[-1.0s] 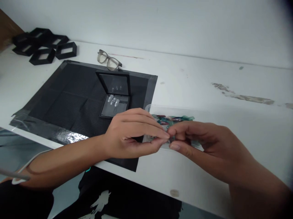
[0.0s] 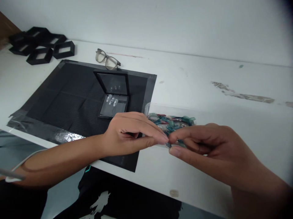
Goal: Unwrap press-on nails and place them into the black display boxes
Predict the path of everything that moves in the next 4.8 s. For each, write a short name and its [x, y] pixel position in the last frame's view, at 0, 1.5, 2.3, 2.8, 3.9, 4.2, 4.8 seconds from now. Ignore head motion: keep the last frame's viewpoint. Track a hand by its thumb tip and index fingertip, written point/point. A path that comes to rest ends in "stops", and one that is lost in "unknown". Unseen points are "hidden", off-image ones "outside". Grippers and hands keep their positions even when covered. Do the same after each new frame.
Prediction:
silver press-on nail: [168, 145] [171, 152] [169, 148] [168, 150] [167, 155] [162, 179] hidden
left hand: [167, 144]/[170, 144] [169, 151]/[171, 149] [168, 149]/[169, 145] [168, 149]/[171, 144] [168, 158]/[166, 159] [156, 177]/[145, 173] [130, 173]/[121, 172]
right hand: [169, 150]/[167, 147] [171, 154]/[175, 165] [171, 154]/[181, 165] [171, 152]/[177, 162] unknown

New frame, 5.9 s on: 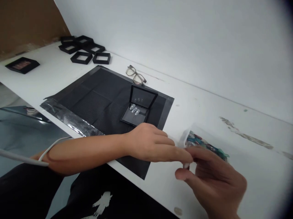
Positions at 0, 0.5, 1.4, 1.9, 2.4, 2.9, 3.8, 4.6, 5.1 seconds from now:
silver press-on nail: [186, 165] [190, 149] [145, 118] [145, 113] [143, 113] stops
silver press-on nail: hidden hidden hidden hidden hidden hidden hidden [217, 150] [218, 129]
left hand: [174, 149]/[187, 155] [163, 128]/[171, 118] [128, 123]/[125, 120] [128, 128]/[127, 123] [144, 143]/[136, 138] [208, 158]/[182, 146] [189, 138]/[182, 138] [218, 154]/[207, 148] [213, 137]/[209, 135]
right hand: [171, 167]/[181, 155] [177, 151]/[192, 140] [143, 120]/[144, 118] [140, 116]/[143, 120] [256, 149]/[245, 151] [230, 149]/[220, 145] [225, 149]/[214, 146] [225, 151]/[214, 147] [245, 148]/[241, 145]

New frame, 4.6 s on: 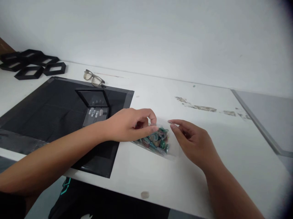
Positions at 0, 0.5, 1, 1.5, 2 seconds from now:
silver press-on nail: [158, 127] [111, 108] [93, 172] [73, 147] [78, 146]
left hand: [157, 130]/[153, 128] [111, 117]/[106, 116] [82, 178]/[89, 168] [69, 145]/[78, 149] [73, 139]/[82, 146]
right hand: [171, 125]/[168, 125] [189, 118]/[190, 116] [108, 169]/[100, 147] [74, 159]/[55, 138] [83, 148]/[62, 135]

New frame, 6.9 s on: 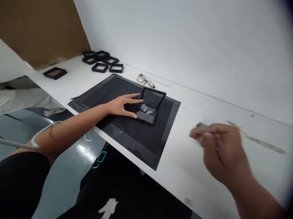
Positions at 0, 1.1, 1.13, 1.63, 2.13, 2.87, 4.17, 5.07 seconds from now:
silver press-on nail: hidden [153, 107] [153, 108] [151, 114] [151, 110] stops
left hand: [136, 117]/[142, 101] [139, 115]/[143, 104] [139, 115]/[143, 105] [138, 114]/[145, 103] [138, 114]/[144, 105] [137, 110]/[142, 105] [192, 160]/[184, 149] [190, 160]/[184, 154]

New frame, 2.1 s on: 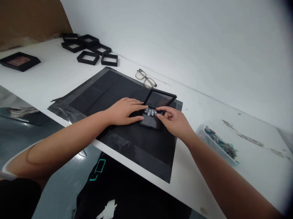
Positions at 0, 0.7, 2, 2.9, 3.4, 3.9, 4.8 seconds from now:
left hand: [143, 119]/[148, 107] [145, 116]/[148, 109] [210, 171]/[195, 155] [208, 172]/[197, 162] [209, 172]/[199, 164] [209, 173]/[197, 165] [211, 174]/[200, 164]
right hand: [157, 115]/[156, 111] [250, 133]/[256, 133] [223, 158]/[220, 158] [210, 154]/[201, 148] [212, 157]/[199, 156] [209, 157]/[202, 161] [223, 159]/[215, 159]

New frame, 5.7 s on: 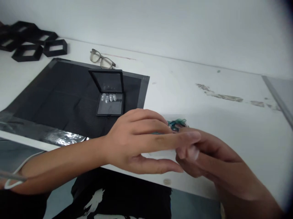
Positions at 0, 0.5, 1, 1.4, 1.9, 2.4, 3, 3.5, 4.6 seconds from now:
black hinged display box: [109, 92] [109, 92] [109, 92] [109, 92] [109, 92] [109, 92] [109, 86] [108, 87] [103, 83]
silver press-on nail: [194, 153] [169, 159] [118, 101] [120, 98] [120, 97] [125, 97] hidden hidden hidden
left hand: [184, 167]/[191, 142] [177, 166]/[175, 151] [115, 105]/[116, 99] [118, 104]/[117, 93] [119, 106]/[118, 103] [121, 105]/[121, 98] [126, 100]/[126, 100] [128, 101]/[133, 96] [127, 100]/[128, 99]
right hand: [187, 146]/[183, 156] [170, 158]/[170, 161] [184, 131]/[179, 127] [181, 136]/[174, 131] [181, 135]/[177, 131] [183, 137]/[177, 132] [179, 135]/[175, 131] [183, 133]/[178, 130] [200, 124]/[194, 123]

